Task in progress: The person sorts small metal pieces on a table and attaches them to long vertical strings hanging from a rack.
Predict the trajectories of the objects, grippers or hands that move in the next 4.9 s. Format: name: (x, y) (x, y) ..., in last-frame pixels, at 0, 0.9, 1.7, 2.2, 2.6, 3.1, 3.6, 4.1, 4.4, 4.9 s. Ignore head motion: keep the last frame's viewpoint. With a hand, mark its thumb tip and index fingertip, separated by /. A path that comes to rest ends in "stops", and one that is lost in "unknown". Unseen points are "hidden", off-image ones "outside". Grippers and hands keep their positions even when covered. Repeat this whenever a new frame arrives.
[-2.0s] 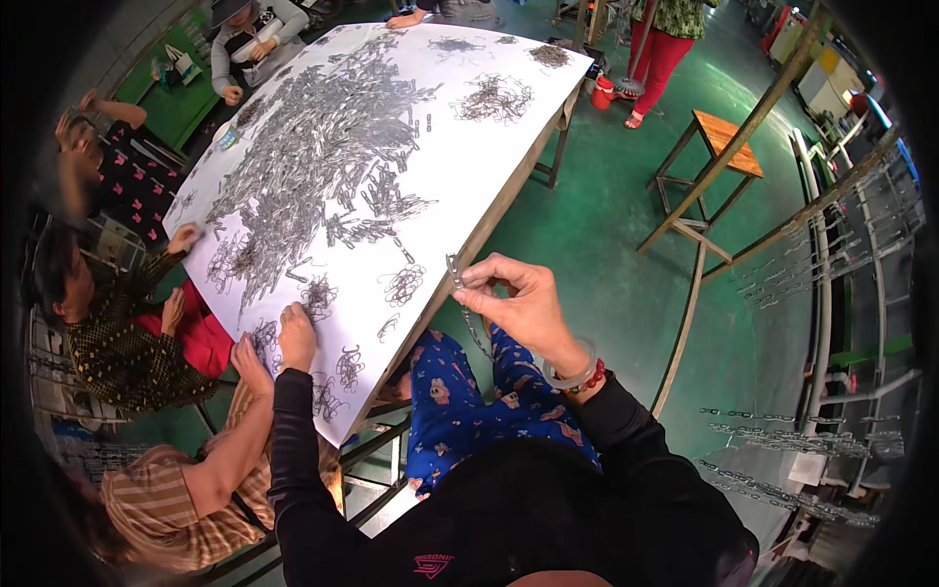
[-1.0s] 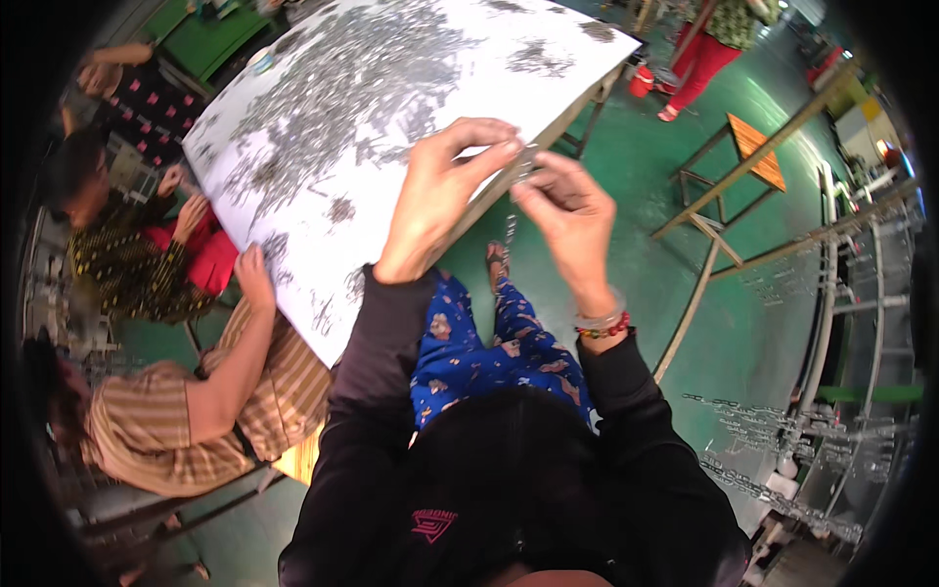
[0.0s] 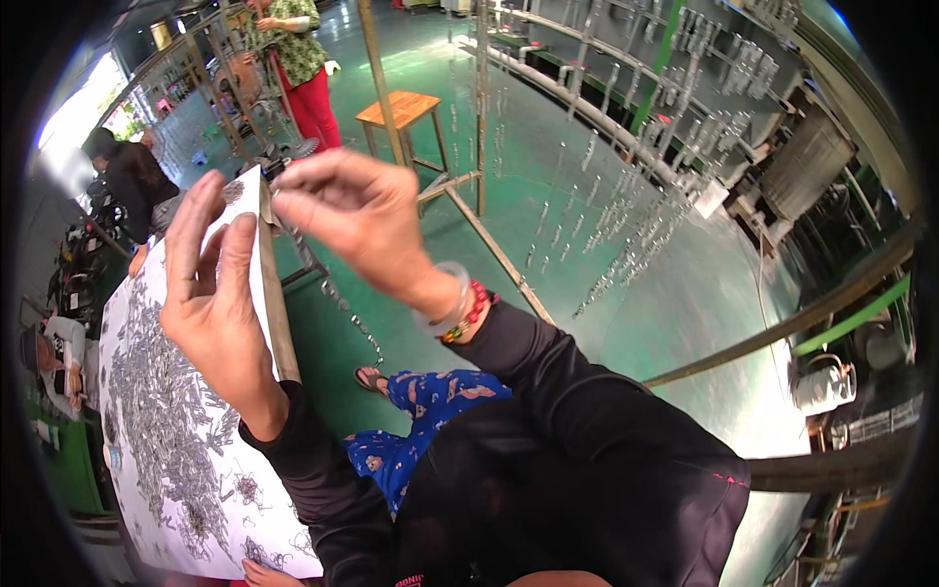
chain of metal clips and wire hooks: (332, 291) (725, 231) hidden hidden hidden hidden hidden hidden hidden hidden
left hand: (243, 219)/(222, 187) (411, 421)/(412, 422) (404, 420)/(403, 413) (338, 421)/(340, 424) (271, 510)/(274, 513) (241, 500)/(240, 501) (249, 423)/(250, 420) (251, 440)/(253, 437) (280, 426)/(283, 425) (269, 420)/(271, 417)

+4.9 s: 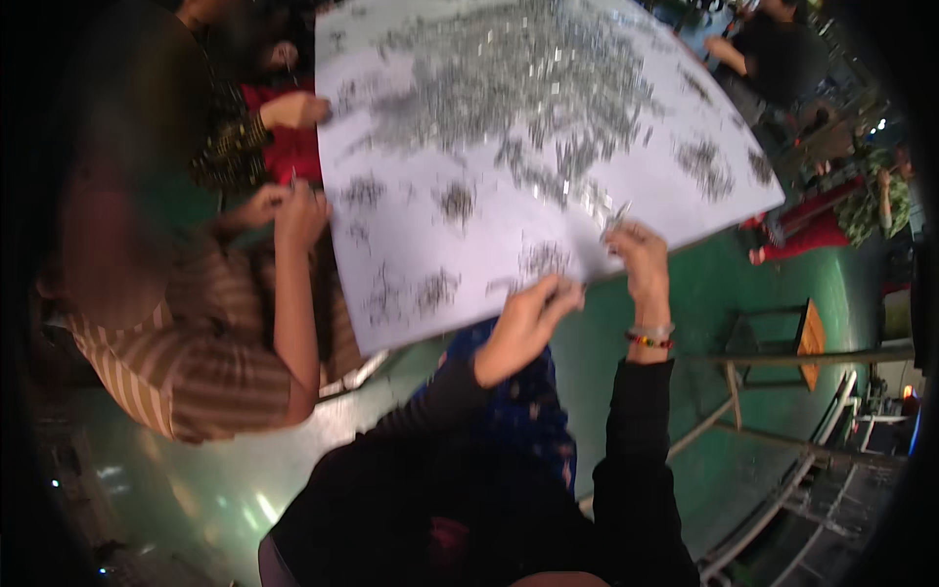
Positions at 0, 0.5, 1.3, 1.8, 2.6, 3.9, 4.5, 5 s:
chain of metal clips and wire hooks: (580, 294) (600, 298) (588, 308) (578, 330) (578, 312) (608, 333) (590, 339) (603, 320)
left hand: (575, 297)/(576, 294) (581, 314)/(579, 304) (519, 263)/(519, 259) (584, 312)/(588, 305) (575, 313)/(574, 311) (419, 204)/(420, 199) (600, 321)/(600, 315) (596, 320)/(598, 316)
right hand: (612, 232)/(612, 228) (609, 293)/(618, 279) (587, 314)/(594, 302) (577, 333)/(583, 319) (596, 260)/(595, 255) (627, 323)/(634, 310) (592, 339)/(600, 328) (637, 281)/(629, 274)

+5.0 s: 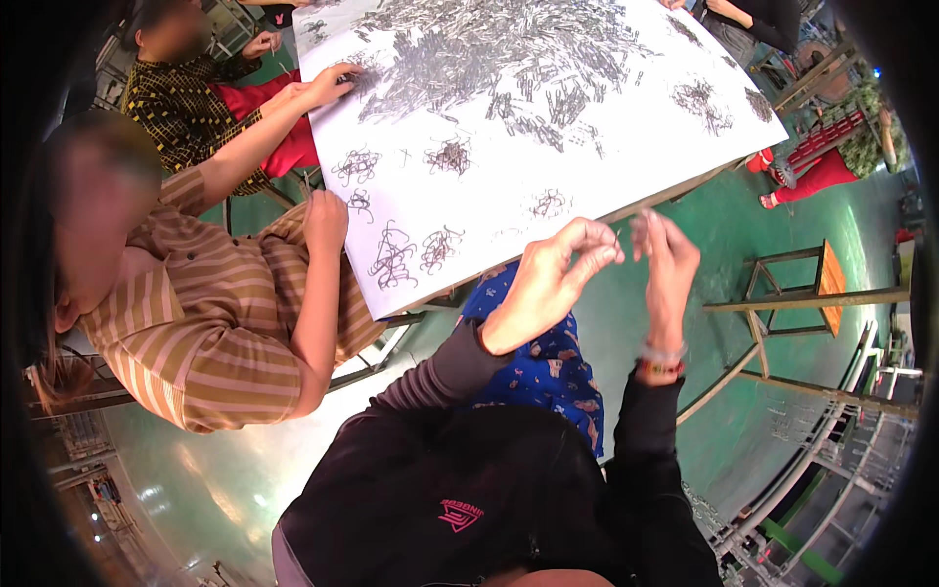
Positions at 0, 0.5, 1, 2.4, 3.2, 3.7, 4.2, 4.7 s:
chain of metal clips and wire hooks: (613, 249) (608, 258) (633, 243) (641, 297) (633, 296) (635, 291) (615, 288) (628, 273)
left hand: (606, 250)/(608, 247) (608, 251)/(607, 247) (617, 263)/(614, 250) (464, 195)/(462, 189) (443, 181)/(436, 180) (419, 148)/(417, 147) (616, 273)/(617, 267) (623, 272)/(623, 265)
right hand: (645, 214)/(637, 209) (606, 158)/(609, 150) (643, 231)/(646, 216) (662, 277)/(668, 264) (667, 277)/(674, 265) (650, 281)/(658, 268) (619, 288)/(619, 275) (644, 272)/(642, 258)

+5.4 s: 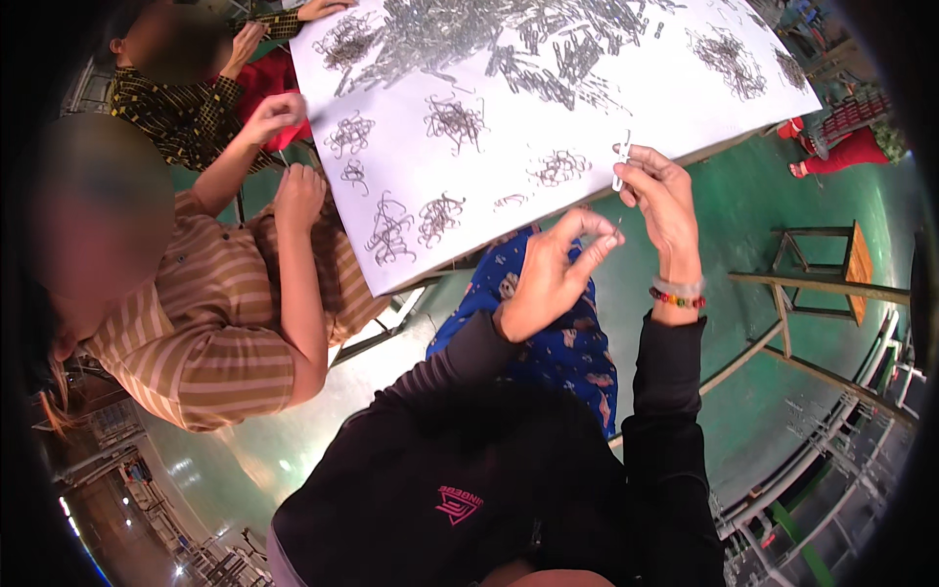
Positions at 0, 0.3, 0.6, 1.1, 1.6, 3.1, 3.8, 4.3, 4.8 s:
chain of metal clips and wire hooks: (612, 244) (635, 239) (617, 260) (627, 267) (628, 294) (619, 284) (647, 242) (650, 238) (653, 235)
left hand: (610, 241)/(606, 231) (621, 255)/(615, 243) (548, 200)/(537, 181) (447, 141)/(450, 138) (448, 89)/(449, 87) (584, 196)/(587, 185) (648, 241)/(646, 235) (653, 249)/(652, 240) (635, 239)/(635, 228)
right hand: (617, 167)/(618, 148) (644, 221)/(653, 201) (646, 240)/(659, 224) (649, 254)/(661, 242) (661, 276)/(675, 262) (634, 266)/(643, 257) (687, 178)/(679, 168) (619, 114)/(617, 115) (640, 162)/(637, 158)

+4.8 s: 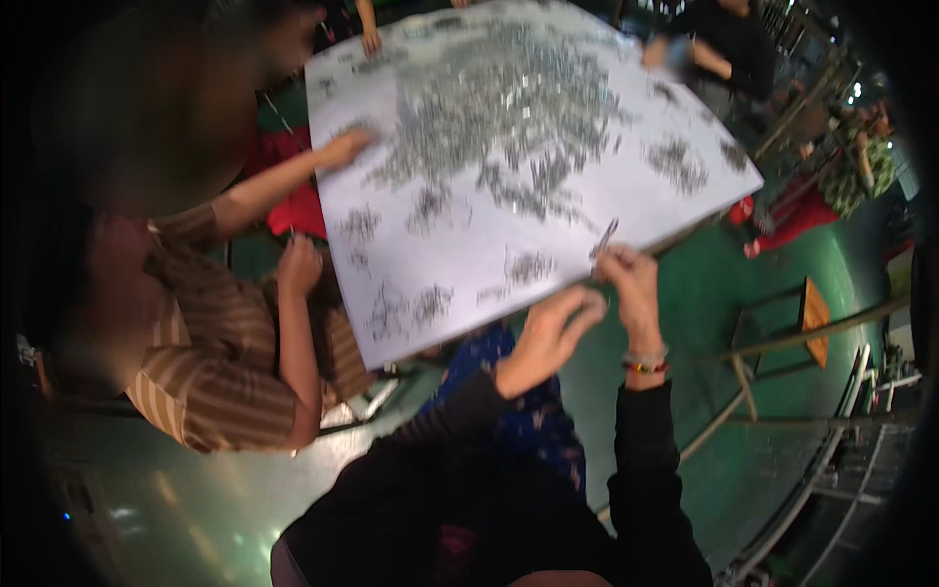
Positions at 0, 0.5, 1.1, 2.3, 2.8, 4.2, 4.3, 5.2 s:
chain of metal clips and wire hooks: (611, 308) (613, 305) (591, 323) (595, 313) (591, 313) (580, 331) (582, 331) (576, 343)
left hand: (597, 313)/(597, 306) (603, 317)/(601, 309) (476, 215)/(470, 214) (594, 299)/(596, 296) (589, 303)/(588, 299) (460, 207)/(462, 204) (453, 212)/(457, 207) (451, 189)/(450, 193)
right hand: (602, 257)/(600, 255) (625, 308)/(625, 300) (612, 315)/(611, 306) (620, 263)/(621, 254) (596, 251)/(597, 246) (605, 313)/(611, 301) (607, 310)/(613, 298) (604, 322)/(610, 309)

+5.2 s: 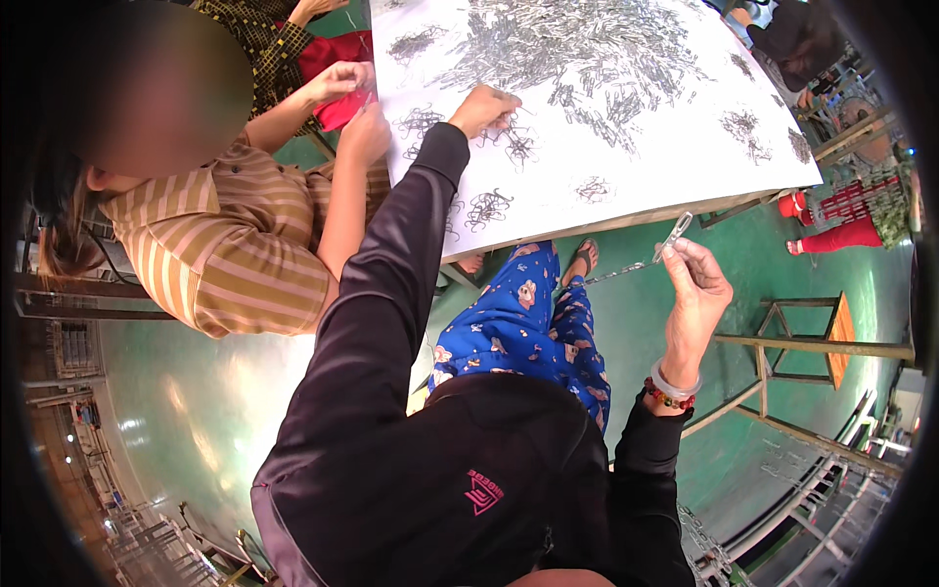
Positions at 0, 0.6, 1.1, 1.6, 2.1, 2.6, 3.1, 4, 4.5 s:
chain of metal clips and wire hooks: (637, 266) (639, 273) (642, 272) (661, 284) (736, 365) hidden hidden outside outside
left hand: (517, 100)/(515, 106) (588, 137)/(585, 134) (691, 243)/(693, 234) (650, 163)/(652, 146) (524, 125)/(527, 121) (583, 146)/(591, 140) (489, 182)/(488, 174) (234, 501)/(144, 488) unknown
right hand: (668, 249)/(675, 238) (662, 255)/(674, 239) (662, 263)/(680, 248) (745, 278)/(753, 270) (862, 391)/(863, 382) unknown

